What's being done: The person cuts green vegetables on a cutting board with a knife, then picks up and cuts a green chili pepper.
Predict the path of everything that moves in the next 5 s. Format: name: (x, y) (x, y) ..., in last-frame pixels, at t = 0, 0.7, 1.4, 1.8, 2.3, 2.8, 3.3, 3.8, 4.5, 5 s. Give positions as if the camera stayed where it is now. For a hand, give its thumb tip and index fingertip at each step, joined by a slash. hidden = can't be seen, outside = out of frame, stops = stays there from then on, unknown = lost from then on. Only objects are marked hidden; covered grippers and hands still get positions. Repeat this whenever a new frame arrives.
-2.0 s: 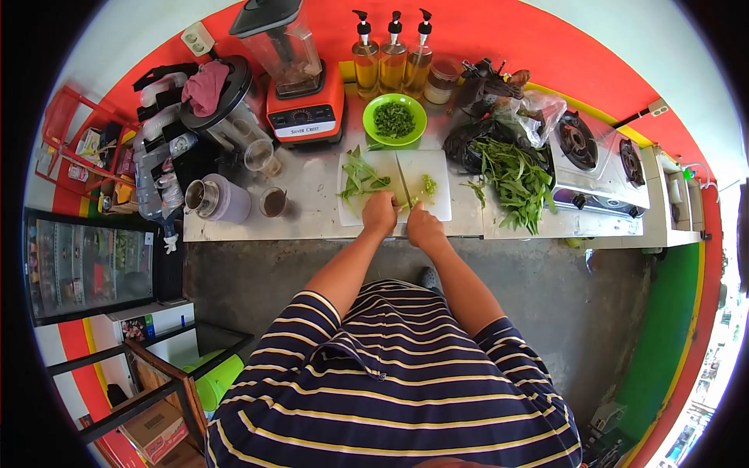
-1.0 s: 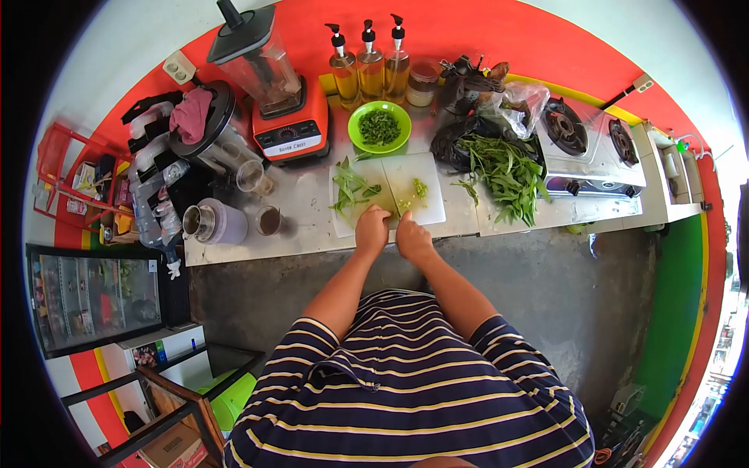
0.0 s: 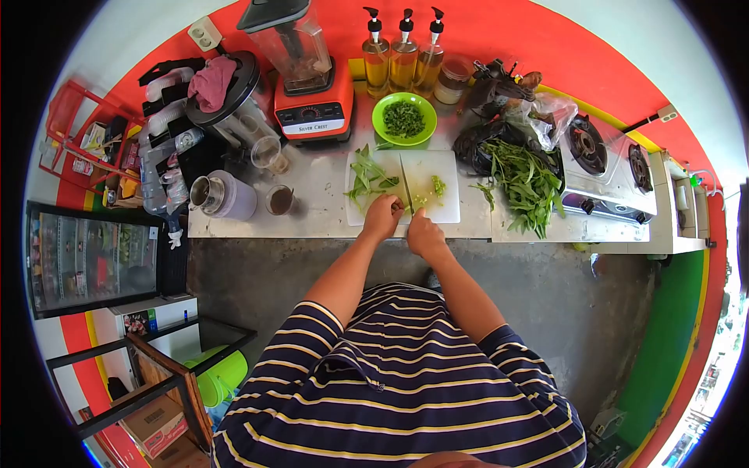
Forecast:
kitchen knife: (407, 190) (406, 192) (403, 192) (402, 193) (401, 195) (424, 198) (423, 213) (448, 203) (456, 223) (441, 222)
thin green chili pepper: hidden hidden hidden hidden hidden hidden hidden hidden (354, 197) (346, 213)
left hand: (402, 209)/(400, 205) (402, 209)/(400, 205) (402, 209)/(400, 204) (402, 209)/(399, 205) (400, 210)/(399, 206) (373, 215)/(374, 207) (337, 235)/(341, 224) (343, 207)/(354, 194) (353, 184)/(352, 181) (343, 194)/(343, 193)
right hand: (415, 227)/(422, 215) (414, 227)/(420, 214) (413, 225)/(418, 214) (414, 226)/(419, 214) (413, 233)/(418, 219) (429, 225)/(438, 217) (442, 240)/(447, 231) (462, 242)/(466, 239) (471, 258)/(474, 256) (461, 246)/(463, 236)

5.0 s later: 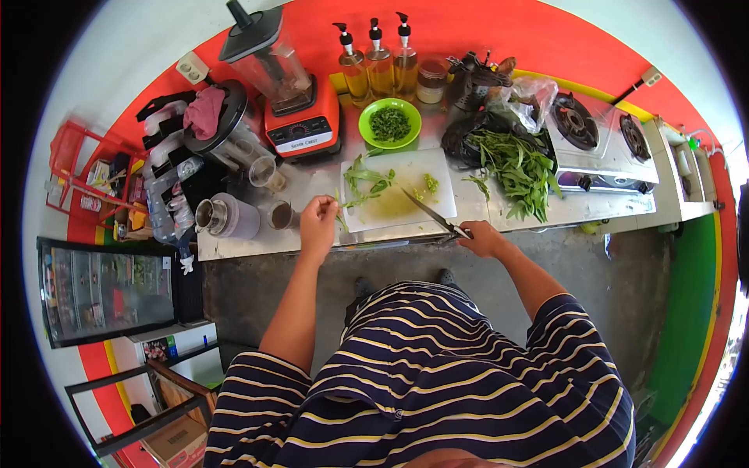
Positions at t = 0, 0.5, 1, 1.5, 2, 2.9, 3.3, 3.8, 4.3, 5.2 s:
kitchen knife: (437, 218) (440, 201) (426, 200) (419, 196) (417, 201) (412, 194) (411, 193) (409, 196) (407, 193) (406, 204)
thin green chili pepper: (341, 219) (389, 203) (409, 201) (409, 205) (409, 203) (409, 205) (409, 208) (407, 207) (405, 209) (399, 207)
left hand: (335, 200)/(336, 200) (386, 202)/(384, 202) (405, 201)/(404, 197) (407, 205)/(407, 202) (403, 205)/(403, 202) (406, 205)/(406, 203) (408, 205)/(406, 201) (405, 207)/(405, 203) (405, 208)/(403, 206) (399, 210)/(398, 207)
right hand: (459, 239)/(460, 229) (459, 225)/(463, 219) (432, 232)/(443, 225) (421, 219)/(435, 220) (430, 238)/(434, 223) (429, 233)/(432, 219) (424, 229)/(429, 224) (418, 227)/(425, 216) (418, 222)/(424, 211) (416, 231)/(422, 222)

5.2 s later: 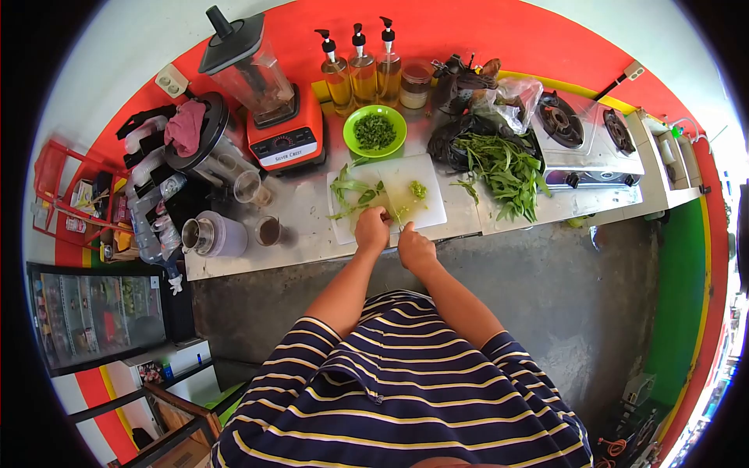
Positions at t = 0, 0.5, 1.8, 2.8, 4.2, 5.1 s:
thin green chili pepper: (389, 216) (392, 220) (402, 211) (403, 211) (398, 211) (395, 211)
left hand: (389, 219)/(387, 216) (390, 221)/(388, 220) (397, 217)/(402, 210) (397, 221)/(399, 210) (394, 217)/(393, 210) (393, 218)/(391, 210)

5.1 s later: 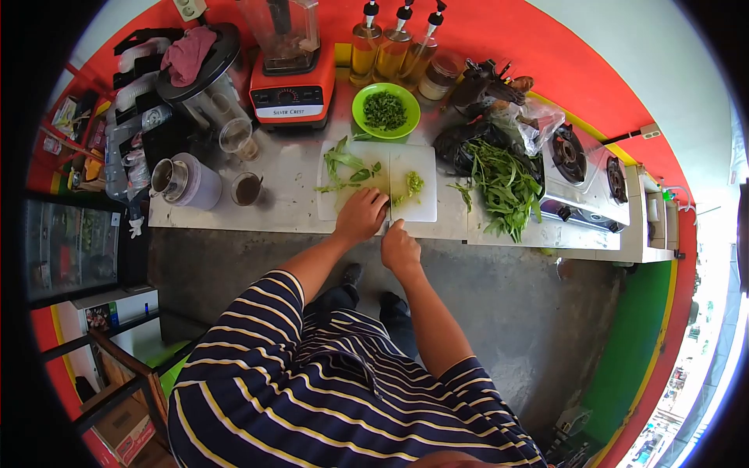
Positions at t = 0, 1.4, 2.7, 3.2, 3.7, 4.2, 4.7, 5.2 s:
kitchen knife: (390, 193) (386, 192) (382, 197) (407, 189) (400, 187) (395, 190) stops
left hand: (384, 206)/(385, 196) (378, 205)/(377, 198) (380, 206)/(380, 199) (389, 198)/(388, 195) (395, 193)/(394, 190) (391, 200)/(389, 195) stops
right hand: (391, 234)/(400, 227) (384, 235)/(394, 229) (385, 235)/(394, 230) (410, 218)/(417, 215) (403, 223)/(411, 218) stops

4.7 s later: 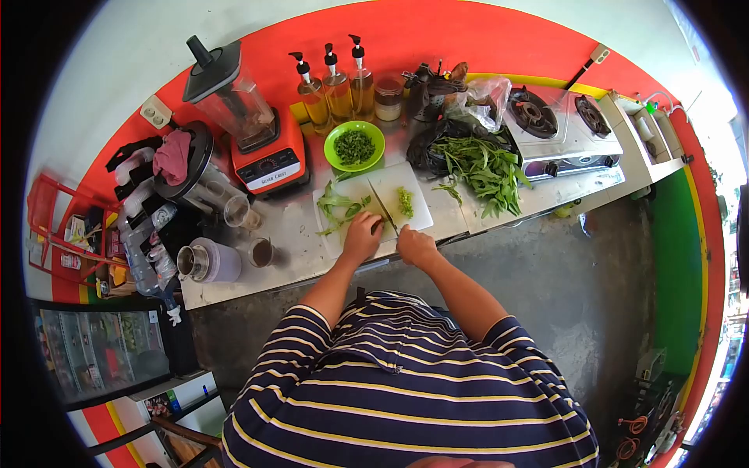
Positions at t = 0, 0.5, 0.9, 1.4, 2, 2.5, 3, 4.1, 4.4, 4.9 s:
kitchen knife: (385, 212) (386, 214) (385, 218) (382, 216) (381, 218) (399, 207) (407, 230) (414, 215) (413, 220) (411, 226)
leafy green stalk: hidden hidden hidden hidden hidden (328, 200) (328, 200) (323, 209) (311, 209) (335, 202)
left hand: (381, 222)/(380, 216) (381, 225)/(380, 218) (381, 223)/(378, 217) (379, 226)/(380, 221) (377, 226)/(376, 222) (348, 214)/(349, 207) (335, 224)/(331, 211) (318, 217)/(313, 205) (305, 194)/(298, 185) (344, 193)/(339, 182)
right hand: (405, 241)/(410, 235) (405, 241)/(410, 235) (404, 253)/(407, 244) (400, 245)/(405, 237) (402, 250)/(406, 240) (411, 241)/(423, 234) (429, 246)/(432, 241) (435, 241)/(437, 237) (434, 245)/(436, 240) (433, 250)/(436, 244)

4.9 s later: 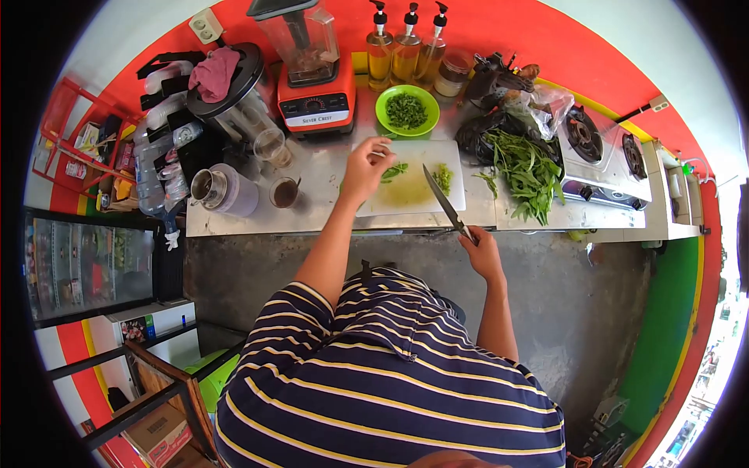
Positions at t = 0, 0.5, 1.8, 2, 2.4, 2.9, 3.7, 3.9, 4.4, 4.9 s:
kitchen knife: (447, 206) (454, 205) (425, 197) (425, 194) (420, 190) (418, 187) (411, 187) (425, 187) (417, 193) (410, 187)
leafy green stalk: (379, 160) (406, 196) stops
left hand: (393, 154)/(390, 142) (408, 201)/(408, 187) (395, 205)/(406, 197) (394, 206)/(404, 197) (395, 206)/(406, 197) (395, 206)/(404, 196) (396, 206)/(404, 196) (399, 200)/(401, 190) (399, 204)/(403, 197) (398, 202)/(402, 196)
right hand: (462, 235)/(466, 230) (460, 236)/(463, 232) (436, 228)/(442, 218) (435, 225)/(441, 219) (425, 218)/(436, 212) (420, 216)/(431, 211) (416, 224)/(426, 217) (424, 218)/(435, 215) (418, 222)/(429, 220) (414, 218)/(425, 215)

